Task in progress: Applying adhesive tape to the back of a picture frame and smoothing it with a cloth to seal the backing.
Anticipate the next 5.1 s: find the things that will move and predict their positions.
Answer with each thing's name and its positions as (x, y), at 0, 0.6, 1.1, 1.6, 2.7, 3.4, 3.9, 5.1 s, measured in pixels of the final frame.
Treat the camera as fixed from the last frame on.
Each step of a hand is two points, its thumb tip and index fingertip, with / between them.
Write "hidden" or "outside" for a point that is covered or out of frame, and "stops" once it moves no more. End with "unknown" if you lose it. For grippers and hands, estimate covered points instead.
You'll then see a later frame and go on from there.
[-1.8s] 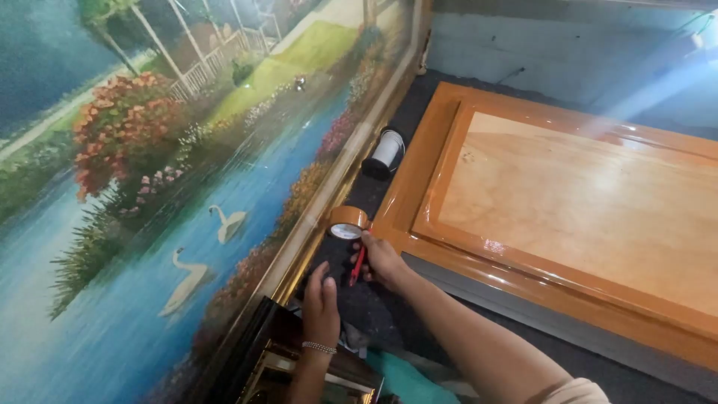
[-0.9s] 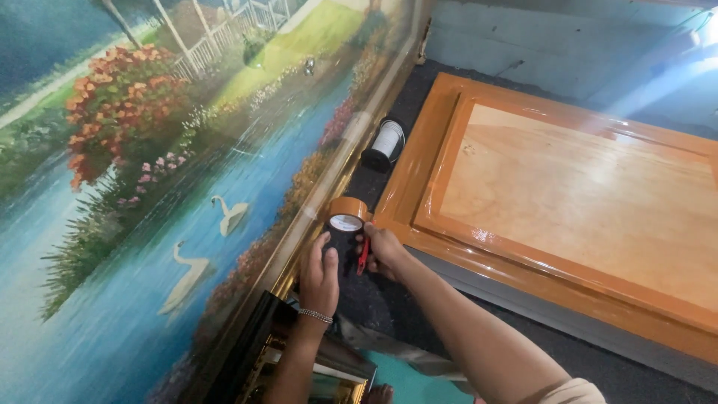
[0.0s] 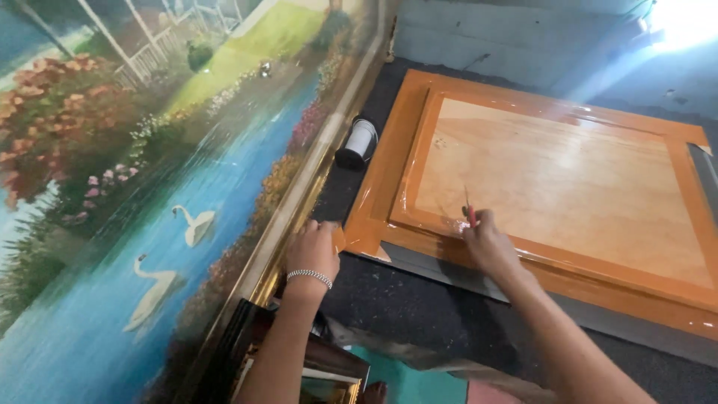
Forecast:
brown adhesive tape roll: (334, 238) (478, 235) (584, 251) (598, 266) (631, 261) (661, 283) (664, 314) (674, 317)
red utility knife: (470, 212) (536, 214) stops
left hand: (335, 252)/(333, 229) (488, 264)/(486, 231) (597, 287)/(608, 258) (613, 301)/(619, 270) (665, 305)/(664, 279) (689, 319)/(699, 286) (688, 333)/(699, 306) outside/(716, 317)
right hand: (466, 229)/(475, 222) (550, 216)/(506, 217) outside (646, 328)/(648, 320) (716, 295)/outside outside outside outside

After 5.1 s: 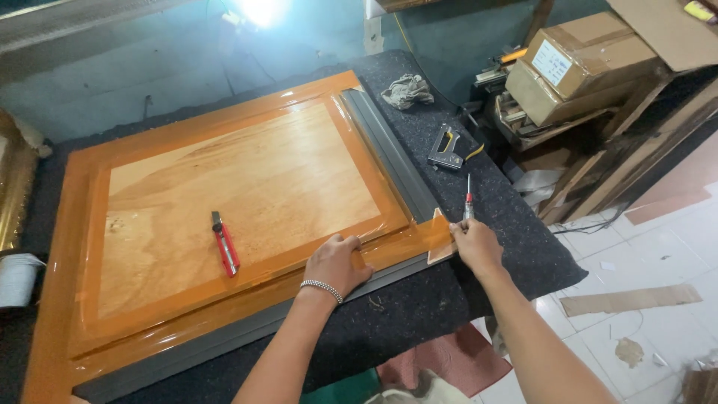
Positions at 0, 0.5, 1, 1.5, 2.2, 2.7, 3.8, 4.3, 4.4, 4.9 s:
brown adhesive tape roll: (357, 260) (355, 262) (254, 301) outside outside outside outside stops
red utility knife: (224, 244) (224, 244) (224, 244) (224, 244) (224, 244) (224, 244) (224, 244) (224, 244) (224, 244) (158, 267)
left hand: (372, 271)/(359, 252) (374, 273)/(359, 253) (251, 316)/(260, 281) outside outside outside outside outside (83, 390)/(58, 364) outside
right hand: (451, 227)/(456, 231) (445, 235)/(447, 221) (439, 235)/(450, 221) (223, 288)/(228, 267) (47, 395)/(65, 374) outside/(59, 388) outside (137, 292)/(134, 259) (175, 271)/(195, 227) (138, 302)/(152, 293)

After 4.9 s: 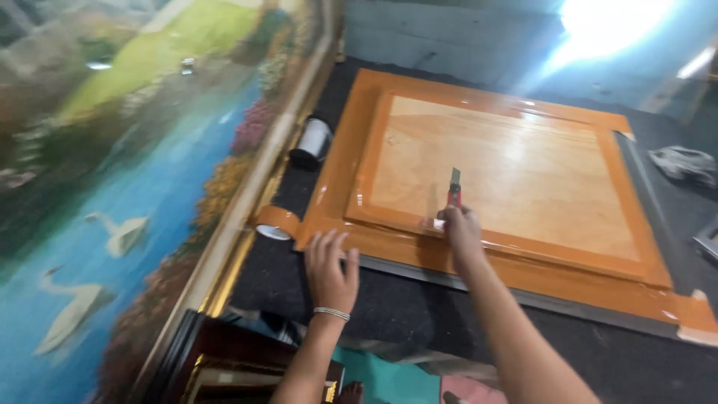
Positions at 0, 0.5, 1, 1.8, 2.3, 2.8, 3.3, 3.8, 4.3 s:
brown adhesive tape roll: (277, 223) (277, 223) (277, 223) (278, 245) (501, 225) (625, 190) (629, 188) (624, 194) (624, 194)
red utility knife: (454, 195) (300, 249) (295, 259) (398, 210) (487, 198) stops
grey cloth rag: (684, 165) (684, 165) (684, 165) (684, 165) (684, 165) (684, 165) (681, 154) outside (590, 321)
left hand: (354, 249)/(347, 234) (251, 245)/(244, 229) (260, 257)/(250, 240) (274, 260)/(282, 229) (515, 247)/(509, 213) (625, 213)/(641, 194) (632, 209)/(652, 183) (627, 265)/(633, 228) (553, 292)/(554, 267)
right hand: (441, 214)/(442, 212) (304, 237)/(289, 252) (297, 240)/(284, 254) (398, 228)/(403, 217) (562, 223)/(561, 213) (713, 199)/(709, 197) (695, 169)/(680, 159) outside (540, 293)/(549, 270)

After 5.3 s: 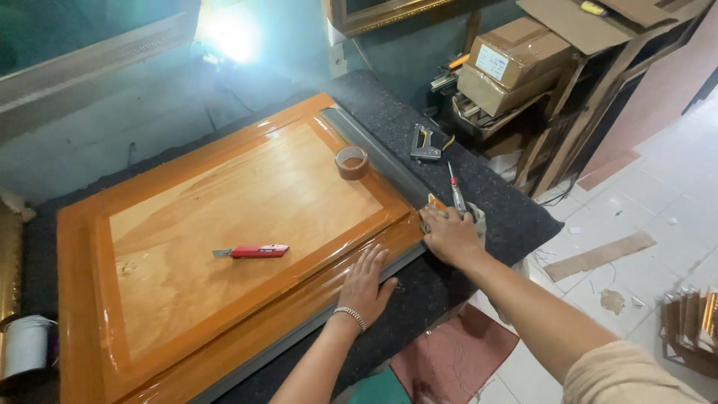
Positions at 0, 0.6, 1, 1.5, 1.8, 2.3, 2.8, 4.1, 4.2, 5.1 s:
red utility knife: (252, 251) (252, 251) (252, 251) (252, 251) (252, 251) (252, 251) (252, 251) hidden hidden (225, 268)
grey cloth rag: (466, 222) (443, 251) (439, 256) (486, 228) (473, 227) (442, 226) (181, 387) outside outside (219, 380)
left hand: (396, 281)/(388, 250) (401, 287)/(386, 245) (398, 290)/(384, 249) (402, 287)/(386, 249) (400, 292)/(385, 252) (226, 373)/(227, 361) outside outside outside outside
right hand: (430, 233)/(422, 212) (398, 248)/(394, 232) (387, 257)/(382, 242) (458, 221)/(448, 213) (429, 216)/(425, 213) (400, 241)/(391, 231) outside outside outside (223, 280)/(239, 275)

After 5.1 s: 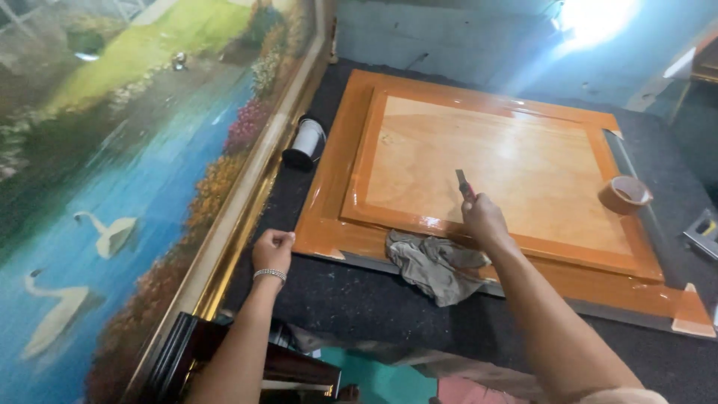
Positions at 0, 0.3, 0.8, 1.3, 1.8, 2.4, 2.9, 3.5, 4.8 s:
red utility knife: (467, 193) (339, 247) (301, 268) (296, 266) (321, 241) (334, 244) (419, 195) (438, 197) (438, 197)
grey cloth rag: (438, 267) (438, 267) (438, 267) (438, 267) (438, 267) (438, 267) (438, 267) (438, 267) (496, 287)
left hand: (292, 235)/(288, 236) (292, 234)/(288, 238) (288, 239)/(288, 238) (268, 237)/(264, 228) (291, 232)/(289, 234) (285, 231)/(286, 234) (351, 224)/(357, 225) (389, 222)/(389, 219) (482, 233)/(481, 227)
right hand: (467, 201)/(473, 207) (315, 254)/(326, 252) (274, 271)/(287, 269) (280, 260)/(291, 265) (305, 233)/(314, 235) (324, 238)/(329, 227) (421, 197)/(422, 190) (456, 218)/(459, 220) (443, 270)/(444, 257)

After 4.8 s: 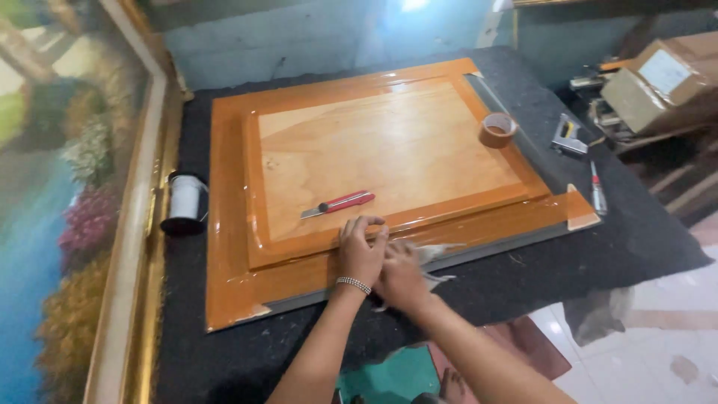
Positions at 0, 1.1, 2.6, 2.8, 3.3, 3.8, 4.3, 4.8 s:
brown adhesive tape roll: (497, 130) (492, 128) (471, 187) (474, 191) (486, 200) (538, 191) (540, 185) (519, 187)
grey cloth rag: (424, 265) (450, 171) stops
left hand: (384, 229)/(382, 223) (477, 188)/(473, 187) (509, 198)/(500, 176) (511, 205)/(507, 181) (532, 199)/(521, 188) (593, 189)/(578, 182) (599, 189)/(591, 175) (574, 197)/(563, 184)
right hand: (369, 275)/(367, 261) (506, 129)/(511, 117) (519, 196)/(519, 171) (527, 190)/(527, 179) (534, 195)/(543, 198) (607, 174)/(611, 179) (613, 187)/(630, 151) (589, 186)/(604, 172)

